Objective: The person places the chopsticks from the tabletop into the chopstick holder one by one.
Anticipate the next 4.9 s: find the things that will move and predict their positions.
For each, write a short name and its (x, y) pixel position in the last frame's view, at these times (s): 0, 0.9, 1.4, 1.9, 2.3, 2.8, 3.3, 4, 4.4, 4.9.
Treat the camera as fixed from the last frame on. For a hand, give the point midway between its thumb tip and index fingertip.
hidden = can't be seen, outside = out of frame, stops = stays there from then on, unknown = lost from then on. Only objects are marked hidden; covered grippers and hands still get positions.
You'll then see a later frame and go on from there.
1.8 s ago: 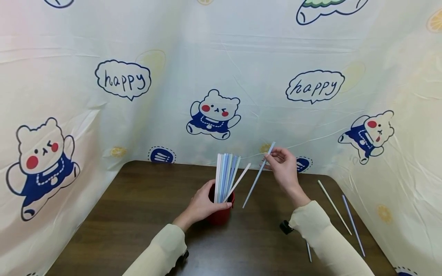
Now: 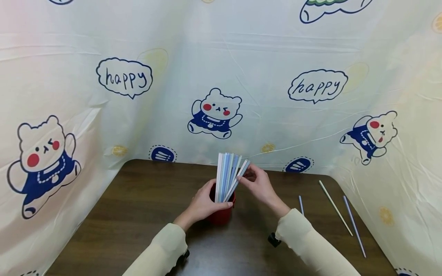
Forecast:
lavender-blue chopstick: (302, 208) (302, 208) (302, 208) (306, 228) (297, 228) (288, 226) (275, 203) (268, 189) (267, 188) (266, 187)
right hand: (233, 174) (266, 181) (281, 194) (289, 204) (294, 207) (284, 208) (277, 186) (273, 172) stops

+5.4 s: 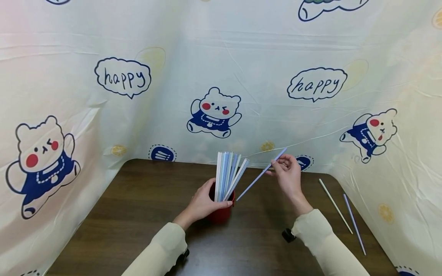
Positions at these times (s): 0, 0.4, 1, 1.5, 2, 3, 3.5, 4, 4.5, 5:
lavender-blue chopstick: (262, 174) (262, 164) (242, 179) (236, 183) hidden hidden hidden hidden hidden hidden
pale green chopstick: (336, 206) (336, 206) (336, 206) (336, 206) (336, 206) (336, 206) (336, 206) (336, 206) (329, 197) (328, 199)
right hand: (269, 159) (270, 150) (245, 168) (235, 177) (268, 174) (312, 199) (313, 199) (323, 198) (320, 200) (320, 200)

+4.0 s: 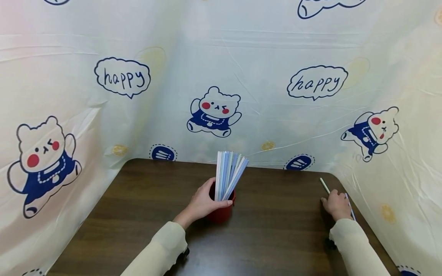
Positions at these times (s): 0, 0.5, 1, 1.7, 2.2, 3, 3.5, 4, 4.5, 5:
pale green chopstick: (326, 188) (324, 194) (324, 197) (318, 205) (304, 210) (269, 173) (255, 163) (244, 174) (236, 182) hidden
right hand: (324, 198) (321, 199) (321, 200) (315, 207) (297, 204) (265, 166) (252, 159) (237, 172) (230, 184) (245, 179)

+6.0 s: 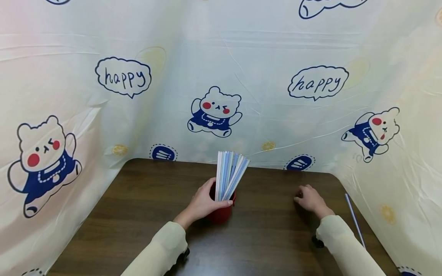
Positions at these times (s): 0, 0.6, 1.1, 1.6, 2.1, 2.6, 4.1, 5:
lavender-blue chopstick: (356, 224) (356, 224) (356, 224) (356, 224) (346, 198) (332, 221) (284, 188) hidden
right hand: (290, 197) (323, 198) (321, 204) (323, 202) (336, 207) (330, 208) (285, 179) unknown

